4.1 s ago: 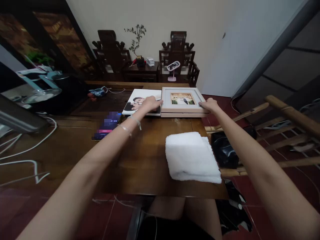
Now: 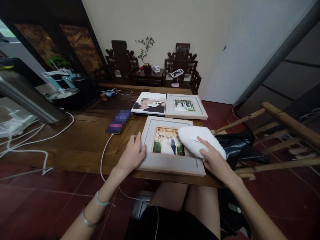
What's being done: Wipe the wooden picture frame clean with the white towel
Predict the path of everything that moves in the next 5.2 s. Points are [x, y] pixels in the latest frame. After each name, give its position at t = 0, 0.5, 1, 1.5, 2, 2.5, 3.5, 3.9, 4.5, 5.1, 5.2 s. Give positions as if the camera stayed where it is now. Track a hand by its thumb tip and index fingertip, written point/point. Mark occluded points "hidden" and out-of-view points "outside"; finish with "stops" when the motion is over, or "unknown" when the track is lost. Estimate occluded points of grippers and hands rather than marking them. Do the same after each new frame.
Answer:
folded white towel: [201, 141] [200, 141] [172, 117] [200, 123] [209, 154] [198, 128] [201, 139] [190, 125] [190, 151] [190, 131] [193, 138]
left hand: [145, 145]/[144, 134] [149, 140]/[157, 134] [154, 141]/[158, 132] [152, 139]/[157, 133] [153, 139]/[156, 132] [153, 139]/[157, 131] [156, 136]/[158, 130] [155, 136]/[156, 129] stops
right hand: [209, 159]/[198, 159] [209, 159]/[199, 160] [168, 128]/[163, 128] [198, 131]/[186, 129] [212, 175]/[190, 164] [198, 138]/[188, 131] [204, 153]/[192, 146] [186, 135]/[176, 131] [191, 169]/[174, 160] [185, 142]/[177, 140] [187, 152]/[178, 149]

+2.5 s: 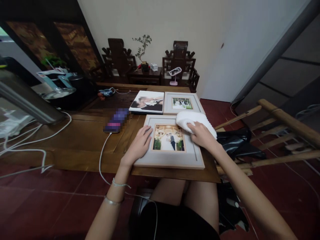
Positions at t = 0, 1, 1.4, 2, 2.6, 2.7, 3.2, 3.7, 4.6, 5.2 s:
folded white towel: [196, 125] [198, 135] [188, 122] [188, 147] [188, 128] [191, 135] [185, 141] [182, 125] [177, 125] [178, 147]
right hand: [196, 134]/[186, 128] [202, 149]/[190, 142] [184, 132]/[174, 128] [189, 165]/[172, 156] [183, 139]/[175, 137] [185, 148]/[176, 146] [184, 155]/[171, 150] [179, 136]/[169, 133] [179, 136]/[165, 132] [178, 164]/[164, 161]

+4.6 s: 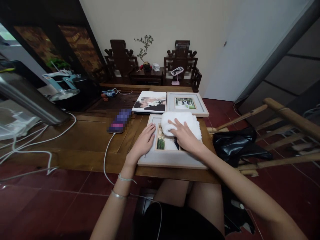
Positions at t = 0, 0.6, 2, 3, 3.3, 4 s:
folded white towel: [181, 125] [182, 148] [200, 145] [199, 119] [204, 135] [189, 120]
right hand: [182, 137]/[168, 132] [182, 165]/[168, 161] [186, 157]/[183, 160] [191, 129]/[187, 131] [194, 147]/[190, 149] [185, 129]/[180, 130]

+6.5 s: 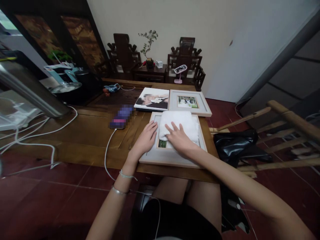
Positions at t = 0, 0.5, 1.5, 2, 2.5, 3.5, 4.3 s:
folded white towel: [178, 126] [174, 142] [199, 116] [213, 137] [206, 122] [207, 132] [212, 158]
right hand: [171, 138]/[166, 137] [164, 156]/[161, 155] [194, 123]/[189, 126] [214, 152]/[203, 154] [205, 131]/[194, 129] [202, 141]/[193, 139] [201, 175]/[190, 170]

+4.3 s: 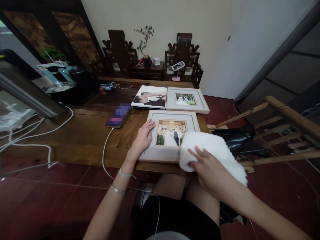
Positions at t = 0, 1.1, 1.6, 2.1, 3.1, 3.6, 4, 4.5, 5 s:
folded white towel: [210, 154] [171, 150] [177, 114] [171, 129] [183, 148] [160, 115] [180, 114] [205, 128] [203, 127]
left hand: [150, 130]/[158, 125] [152, 129]/[158, 125] [152, 128]/[158, 124] [154, 126]/[155, 116] [159, 131]/[160, 122] [159, 132]/[164, 129] [159, 131]/[163, 128] [159, 131]/[161, 125] [158, 130]/[161, 125]
right hand: [199, 170]/[188, 166] [160, 165]/[157, 163] [168, 120]/[165, 119] [155, 139]/[152, 134] [171, 164]/[168, 165] [157, 123]/[153, 124] [176, 124]/[172, 125] [205, 141]/[194, 141] [201, 138]/[190, 132]

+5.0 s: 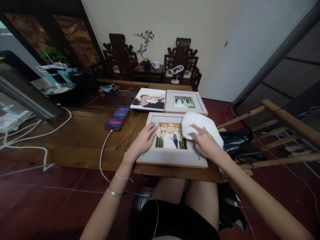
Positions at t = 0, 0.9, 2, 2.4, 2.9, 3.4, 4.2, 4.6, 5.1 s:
folded white towel: [202, 130] [206, 152] [204, 154] [194, 116] [179, 116] [203, 127] [201, 130] [212, 157] [174, 150]
right hand: [199, 141]/[189, 135] [202, 170]/[187, 163] [201, 173]/[186, 166] [191, 128]/[182, 122] [174, 126]/[170, 127] [200, 136]/[193, 137] [199, 140]/[190, 139] [212, 173]/[195, 168] [165, 167]/[158, 165]

